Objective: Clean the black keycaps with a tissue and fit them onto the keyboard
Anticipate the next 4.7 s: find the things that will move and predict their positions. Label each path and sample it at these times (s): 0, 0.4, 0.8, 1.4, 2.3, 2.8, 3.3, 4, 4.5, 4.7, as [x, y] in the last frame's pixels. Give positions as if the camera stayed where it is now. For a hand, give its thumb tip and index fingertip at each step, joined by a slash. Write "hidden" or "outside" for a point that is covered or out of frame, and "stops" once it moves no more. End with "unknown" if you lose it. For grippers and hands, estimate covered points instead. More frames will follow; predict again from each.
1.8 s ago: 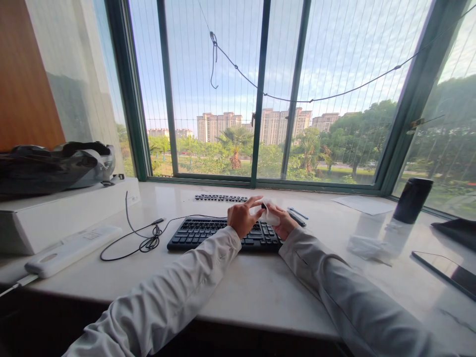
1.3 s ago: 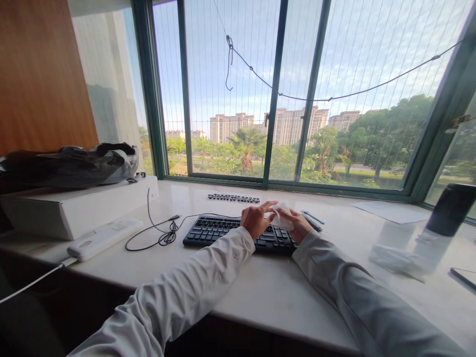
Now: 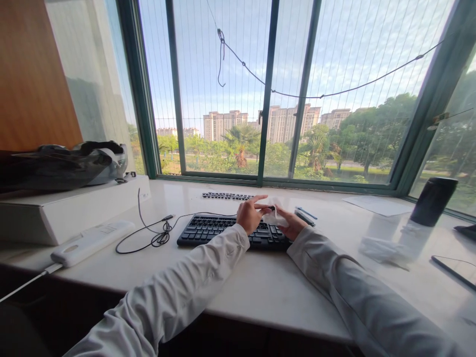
white tissue: [277, 211] [278, 211] [280, 214] [283, 218] [278, 224] [275, 226] [276, 227] [278, 228] hidden hidden
black keycap: [271, 208] [271, 209] [271, 208] [271, 207] [267, 210] [268, 211] [269, 212] [268, 217] [269, 221] hidden
left hand: [272, 210]/[268, 196] [274, 210]/[268, 195] [275, 211]/[268, 196] [269, 209]/[269, 209] [266, 213]/[269, 205] [265, 212]/[273, 199] [265, 211]/[274, 206] [267, 219]/[269, 217] [264, 226]/[266, 225] [265, 227]/[266, 226]

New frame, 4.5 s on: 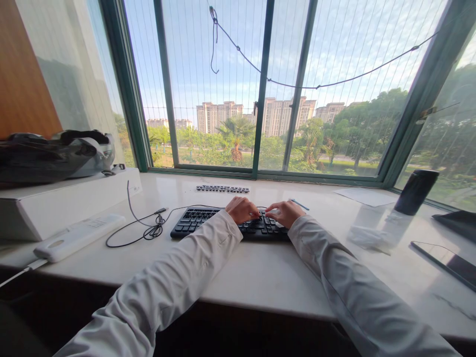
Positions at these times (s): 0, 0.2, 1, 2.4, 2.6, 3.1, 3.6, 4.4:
left hand: [258, 217]/[260, 216] [259, 218]/[260, 217] [258, 218]/[261, 214] [251, 219]/[259, 219] [252, 219]/[259, 219] [251, 217]/[258, 218] [246, 215]/[257, 217] [242, 208]/[254, 208]
right hand: [267, 214]/[267, 213] [262, 216]/[263, 216] [262, 216]/[262, 215] [262, 220]/[262, 221] [261, 220]/[264, 222] [261, 220]/[265, 223] [261, 220]/[264, 223] [266, 211]/[266, 210]

